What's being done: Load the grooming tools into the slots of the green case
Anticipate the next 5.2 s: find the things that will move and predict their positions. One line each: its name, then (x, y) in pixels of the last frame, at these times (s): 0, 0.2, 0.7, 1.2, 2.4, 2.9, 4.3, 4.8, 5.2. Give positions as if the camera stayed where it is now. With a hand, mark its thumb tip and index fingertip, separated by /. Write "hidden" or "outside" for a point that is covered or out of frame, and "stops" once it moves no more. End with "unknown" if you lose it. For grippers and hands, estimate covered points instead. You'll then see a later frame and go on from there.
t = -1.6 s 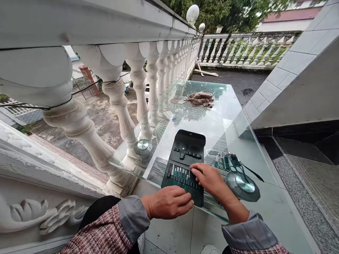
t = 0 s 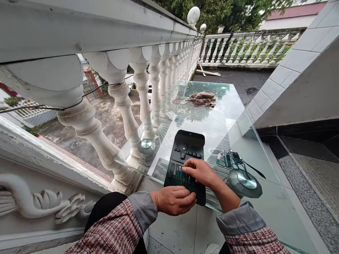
pair of thin green tools: (190, 179) (189, 178) (190, 176) (202, 163) hidden hidden hidden hidden hidden
bunch of slim green tools: (183, 178) (183, 178) (183, 178) (183, 178) (186, 175) (221, 183) hidden hidden hidden
green steel-tipped pedicure tools: (179, 174) (179, 174) (179, 174) (179, 174) (179, 174) (179, 174) (182, 174) (184, 175) (187, 171)
left hand: (190, 208)/(195, 202) (190, 208)/(195, 202) (190, 207)/(195, 203) (192, 207)/(196, 202) (192, 207)/(199, 202) (194, 208)/(200, 202) (191, 211)/(201, 205) stops
right hand: (183, 169)/(184, 170) (183, 169)/(185, 171) (185, 167)/(188, 167) (206, 153)/(210, 156) (189, 173)/(189, 173) (219, 170)/(223, 170) (182, 166)/(181, 167) (183, 169)/(184, 168) (185, 160)/(188, 160)

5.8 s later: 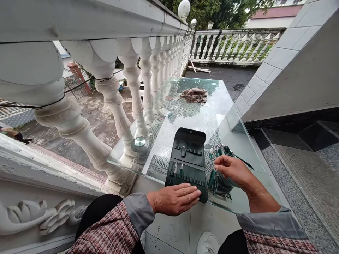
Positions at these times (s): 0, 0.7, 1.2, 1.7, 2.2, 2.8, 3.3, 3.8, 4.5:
green chisel-tip tool: (181, 171) (181, 172) (185, 166) (212, 176) hidden hidden hidden hidden hidden
right hand: (214, 167)/(216, 166) (181, 165)/(180, 162) (186, 155)/(190, 152) (212, 164)/(218, 163) (205, 162)/(207, 161) (173, 162)/(174, 160) (174, 161)/(174, 159) (176, 158)/(176, 159) (172, 164)/(173, 158)

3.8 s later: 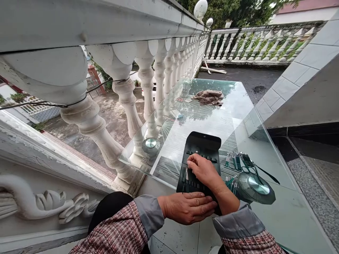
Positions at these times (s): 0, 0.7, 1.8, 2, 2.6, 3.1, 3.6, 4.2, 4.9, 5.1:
dark green manicure case: (201, 170) (200, 170) (196, 165) stops
green tool with long steel blade: (187, 175) (187, 176) (232, 183) (231, 185) hidden hidden hidden hidden hidden hidden
left hand: (201, 219)/(213, 214) (201, 219)/(213, 214) (201, 210)/(211, 203) (202, 209)/(213, 204) (203, 213)/(214, 207) (209, 213)/(214, 206) (212, 201)/(207, 202) (212, 204)/(210, 201) (215, 208)/(221, 200) (215, 208)/(221, 200)
right hand: (189, 162)/(188, 163) (184, 168)/(186, 161) (232, 172)/(234, 167) (235, 177)/(233, 172) (247, 192)/(244, 191) (242, 174)/(237, 172) (234, 166)/(231, 168) (218, 169)/(227, 179) (218, 174)/(227, 185) (219, 173)/(228, 184)

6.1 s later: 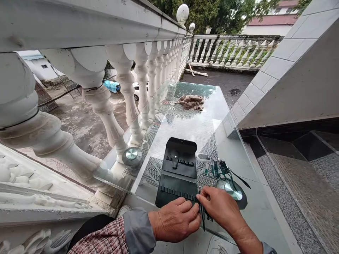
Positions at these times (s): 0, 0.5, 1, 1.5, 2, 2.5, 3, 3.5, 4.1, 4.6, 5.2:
thin dark green pick: (202, 207) (206, 195) (191, 190) (199, 178) (167, 180) (165, 182) (163, 186) (162, 188) stops
left hand: (195, 226)/(199, 218) (202, 234)/(199, 218) (187, 201)/(185, 202) (192, 217)/(192, 216) (190, 238)/(196, 224) (190, 240)/(193, 226) (189, 238)/(193, 226) (191, 241)/(191, 226) (191, 232)/(191, 226) (191, 232)/(199, 220) (197, 231)/(201, 221)
right hand: (200, 195)/(206, 204) (207, 181)/(210, 189) (194, 182)/(195, 185) (204, 169)/(205, 167) (172, 166)/(173, 165) (168, 173)/(167, 173) (166, 178)/(162, 179) (166, 179)/(162, 180) (164, 178)/(160, 181) (208, 185)/(211, 192) (201, 192)/(203, 196)

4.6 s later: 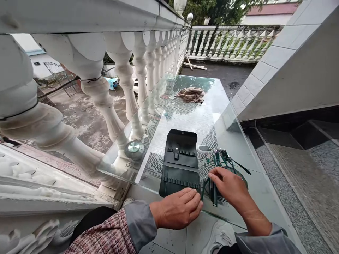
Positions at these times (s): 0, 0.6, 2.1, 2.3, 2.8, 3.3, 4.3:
green tool with short steel tip: hidden (203, 188) (195, 192) (193, 189) (174, 173) (171, 174) (167, 175)
left hand: (196, 215)/(202, 205) (201, 214)/(204, 205) (199, 226)/(200, 219) (196, 227)/(197, 217) (187, 220)/(185, 214) (187, 220)/(185, 216) (188, 222)/(186, 219)
right hand: (211, 172)/(214, 179) (204, 179)/(206, 182) (198, 179)/(195, 174) (189, 181)/(190, 177) (177, 161)/(179, 160) (173, 160)/(175, 159) (169, 167)/(167, 167)

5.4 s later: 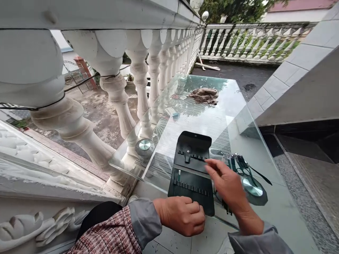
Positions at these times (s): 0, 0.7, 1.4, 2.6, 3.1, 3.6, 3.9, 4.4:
green flat-bladed tool: hidden (225, 189) (227, 185) (186, 170) (193, 171) (194, 174) stops
right hand: (208, 166)/(204, 162) (223, 180)/(223, 179) (225, 175)/(225, 171) (188, 161)/(187, 160) (195, 161)/(197, 160) (195, 163)/(196, 163) (194, 165)/(194, 164) (193, 166)/(192, 163)

